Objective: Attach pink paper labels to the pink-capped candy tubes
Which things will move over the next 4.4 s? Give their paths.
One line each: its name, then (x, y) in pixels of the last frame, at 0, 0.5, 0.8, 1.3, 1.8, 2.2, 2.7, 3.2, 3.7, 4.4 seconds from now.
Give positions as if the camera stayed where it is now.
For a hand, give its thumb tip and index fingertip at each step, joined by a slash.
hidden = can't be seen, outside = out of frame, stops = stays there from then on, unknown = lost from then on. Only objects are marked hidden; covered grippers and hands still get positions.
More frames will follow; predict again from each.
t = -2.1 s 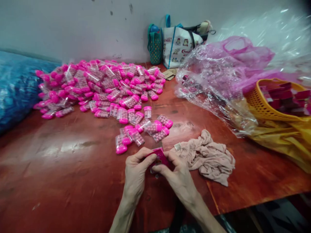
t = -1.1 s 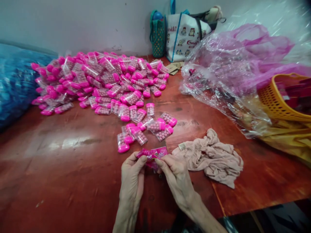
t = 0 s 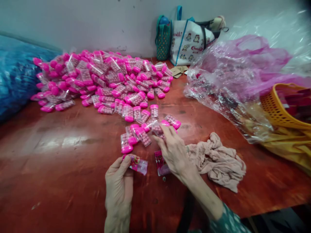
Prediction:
pink printed label sleeve: (137, 164) (133, 159) (136, 156) (138, 154) (137, 153) (135, 149) (136, 150) (146, 147) stops
pink-capped candy tube: (159, 128) (172, 137) (168, 157) (162, 159) (161, 162) (159, 163) (160, 163) (165, 159) stops
left hand: (132, 157)/(129, 156) (126, 150)/(124, 151) (129, 149)/(127, 151) (134, 149)/(133, 150) (131, 148)/(130, 141) (145, 149)/(144, 144) (148, 151)/(147, 142) (157, 151)/(163, 146) (158, 153)/(160, 151) (158, 154)/(161, 147)
right hand: (158, 137)/(157, 131) (167, 141)/(167, 135) (166, 155)/(168, 152) (161, 158)/(164, 156) (157, 163)/(160, 155) (155, 166)/(160, 157) (158, 168)/(160, 160) (163, 163)/(166, 157) (163, 161)/(166, 155) (165, 161)/(168, 155)

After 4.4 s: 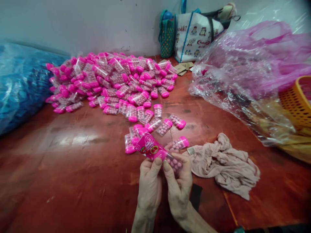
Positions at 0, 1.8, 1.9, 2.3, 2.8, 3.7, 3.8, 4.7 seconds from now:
pink printed label sleeve: (150, 148) (150, 148) (150, 149) (149, 147) (152, 148) (147, 151) (147, 152) (146, 162)
pink-capped candy tube: (168, 160) (162, 161) (162, 161) (159, 160) (158, 157) (153, 157) (153, 159) (148, 164)
left hand: (160, 156)/(164, 149) (154, 159)/(162, 155) (154, 159)/(162, 155) (151, 156)/(161, 156) unknown
right hand: (168, 164)/(171, 157) (165, 166)/(161, 163) (166, 167)/(162, 162) (161, 167)/(157, 167) (161, 163)/(158, 171) (158, 171)/(155, 175) (160, 173)/(156, 177) (154, 174)/(150, 166)

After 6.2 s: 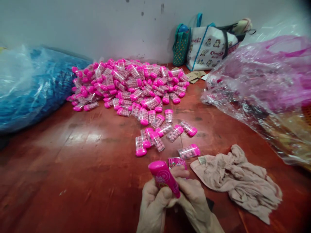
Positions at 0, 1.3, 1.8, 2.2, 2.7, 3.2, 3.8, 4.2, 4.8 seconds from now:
crumpled beige cloth: (240, 180) (227, 172) (238, 172) (237, 172) (237, 170) (238, 170) (242, 178) stops
pink printed label sleeve: (177, 165) (177, 165) (177, 165) (177, 165) (177, 165) (177, 165) (177, 165) (181, 173) (182, 171)
right hand: (171, 193)/(164, 191) (244, 176)/(240, 169) (276, 200)/(272, 187) unknown

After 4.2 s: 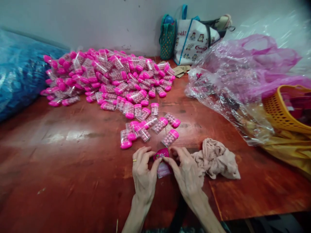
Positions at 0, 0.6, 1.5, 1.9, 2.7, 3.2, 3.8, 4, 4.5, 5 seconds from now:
pink printed label sleeve: (163, 161) (164, 159) (162, 157) (160, 160) (159, 162) (156, 160) (155, 163) (156, 163) (157, 159) (154, 160)
left hand: (159, 158)/(157, 155) (163, 159)/(158, 147) (159, 157)/(153, 146) (155, 158)/(154, 157) (154, 159)/(151, 158) (153, 158)/(147, 155) (149, 162)/(146, 159) (150, 162)/(149, 160) (150, 161)/(152, 158) (153, 161)/(150, 156)

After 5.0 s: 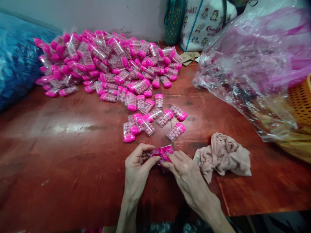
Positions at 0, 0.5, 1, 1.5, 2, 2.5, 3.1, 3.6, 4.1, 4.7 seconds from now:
pink printed label sleeve: (159, 155) (166, 154) (164, 156) (163, 156) (163, 158) (163, 157) (162, 156) (158, 160) (158, 155) (141, 139)
left hand: (158, 156)/(156, 151) (156, 156)/(151, 152) (158, 157)/(159, 153) (158, 157)/(155, 154) (157, 155)/(153, 152) (158, 155)/(155, 155) (156, 154)/(156, 157) (151, 150)/(153, 157) (153, 150)/(151, 150) (135, 133)/(136, 131)
right hand: (168, 164)/(163, 170) (171, 157)/(166, 156) (169, 161)/(166, 169) (167, 160)/(166, 168) (165, 160)/(169, 174) (166, 158)/(168, 171) (164, 162)/(168, 170) (164, 159)/(164, 169) (164, 156)/(166, 170) (153, 143)/(152, 134)

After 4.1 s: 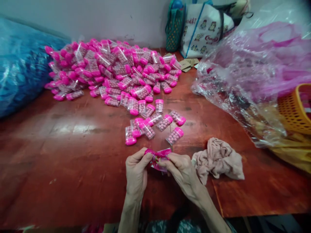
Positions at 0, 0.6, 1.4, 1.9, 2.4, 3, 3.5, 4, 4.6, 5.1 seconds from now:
pink-capped candy tube: (175, 136) (175, 136) (175, 136) (175, 136) (175, 136) (176, 137) (174, 134) (168, 141) (167, 145) (164, 143)
pink printed label sleeve: (157, 159) (142, 143) (148, 143) (153, 138) (160, 138) (145, 131) (135, 131) (136, 134) (139, 131) (138, 130)
left hand: (152, 154)/(151, 154) (137, 138)/(138, 136) (142, 133)/(143, 135) (145, 131)/(146, 133) (158, 140)/(157, 137) (139, 131)/(137, 131) (128, 130)/(128, 128) (131, 134)/(132, 130) (138, 131)/(132, 125) (132, 129)/(137, 127)
right hand: (163, 160)/(164, 172) (153, 147)/(152, 139) (151, 153)/(150, 143) (157, 145)/(161, 138) (162, 140)/(163, 147) (174, 139)/(175, 122) (171, 135)/(173, 124) (164, 143)/(166, 128) (163, 148)/(163, 130) (162, 147)/(162, 127)

